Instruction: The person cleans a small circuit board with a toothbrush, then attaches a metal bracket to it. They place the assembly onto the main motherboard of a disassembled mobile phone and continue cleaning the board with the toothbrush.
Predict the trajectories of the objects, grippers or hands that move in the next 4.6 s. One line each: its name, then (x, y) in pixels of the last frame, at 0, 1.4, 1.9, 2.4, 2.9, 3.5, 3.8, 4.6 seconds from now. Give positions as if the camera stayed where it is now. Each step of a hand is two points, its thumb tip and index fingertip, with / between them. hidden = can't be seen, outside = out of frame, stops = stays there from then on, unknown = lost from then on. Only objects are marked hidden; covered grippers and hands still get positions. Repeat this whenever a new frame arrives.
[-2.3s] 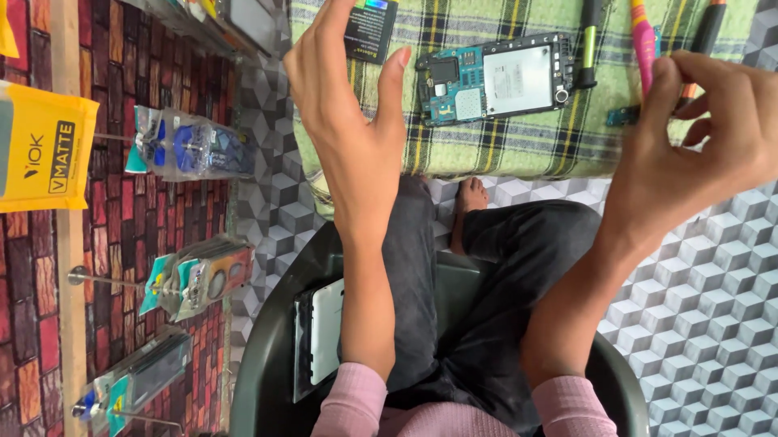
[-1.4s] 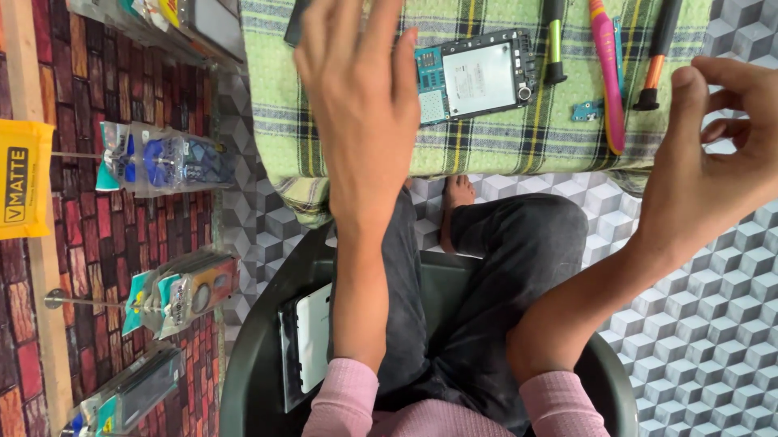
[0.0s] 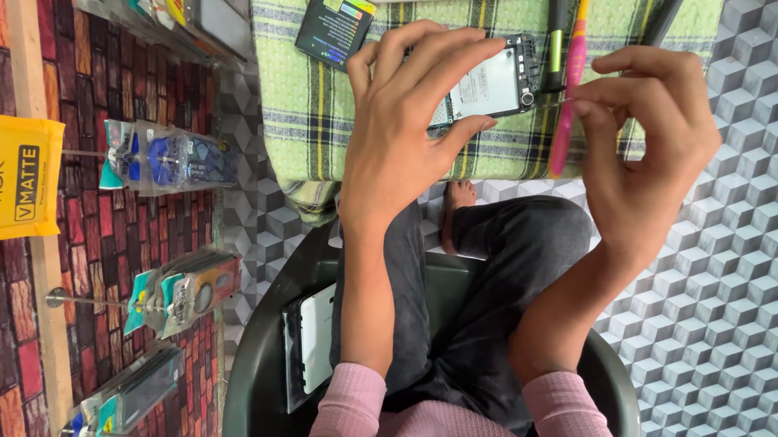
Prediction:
pink and yellow toothbrush: (574, 70) (635, 66) (655, 59) (624, 108) hidden hidden hidden hidden
phone chassis with blue motherboard: (468, 80) (450, 50) (447, 61) stops
small blue circuit board with flex strip: (547, 106) (529, 132) (532, 131) (522, 120) (514, 120) (509, 125) (506, 124) (522, 115)
left hand: (492, 126)/(497, 45) (503, 112)/(496, 94) (545, 164)/(552, 107) (537, 136)/(549, 74) (531, 141)/(530, 101) (533, 143)/(528, 104) (524, 144)/(520, 107) (538, 134)/(535, 97)
right hand: (594, 109)/(584, 97) (569, 109)/(643, 69) (613, 69)/(643, 52) (671, 136)/(650, 135) (583, 200)/(608, 200) (425, 207)/(439, 201) (418, 204)/(431, 200) (407, 181)/(418, 177)

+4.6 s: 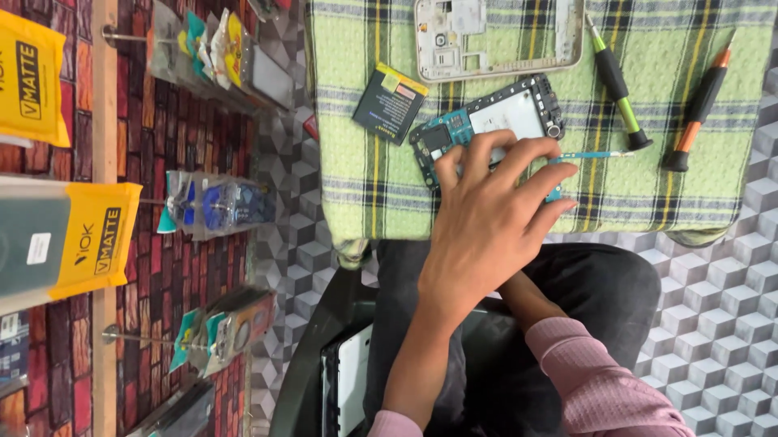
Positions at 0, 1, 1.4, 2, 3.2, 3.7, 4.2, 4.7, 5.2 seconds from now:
pink and yellow toothbrush: hidden hidden hidden hidden hidden (689, 247) (642, 227) (643, 223) (632, 226)
left hand: (570, 203)/(566, 168) (570, 201)/(563, 155) (571, 202)/(562, 158) (566, 200)/(560, 153) (532, 199)/(572, 167) (518, 205)/(565, 171) (514, 209)/(557, 175) (515, 207)/(563, 175) (518, 209)/(564, 177)
right hand: (431, 226)/(442, 222) (426, 194)/(434, 188) (428, 191)/(435, 184) (430, 191)/(435, 183) (472, 278)/(471, 273) (732, 267)/(742, 245) (680, 242)/(668, 214) (685, 243)/(676, 216) (673, 240)/(661, 217)

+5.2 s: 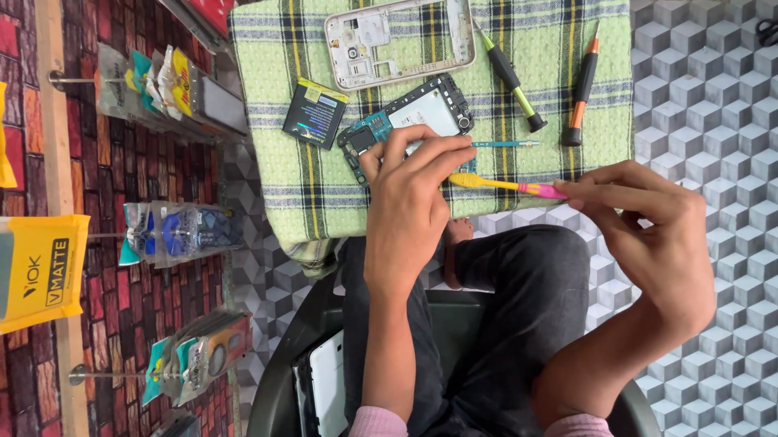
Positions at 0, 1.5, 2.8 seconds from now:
pink and yellow toothbrush: (543, 191) (572, 175) (557, 135)
left hand: (435, 188)/(468, 152) (441, 194)/(469, 182) (442, 189)/(468, 181)
right hand: (580, 198)/(564, 179) (601, 193)/(603, 168) (550, 146)/(588, 131)

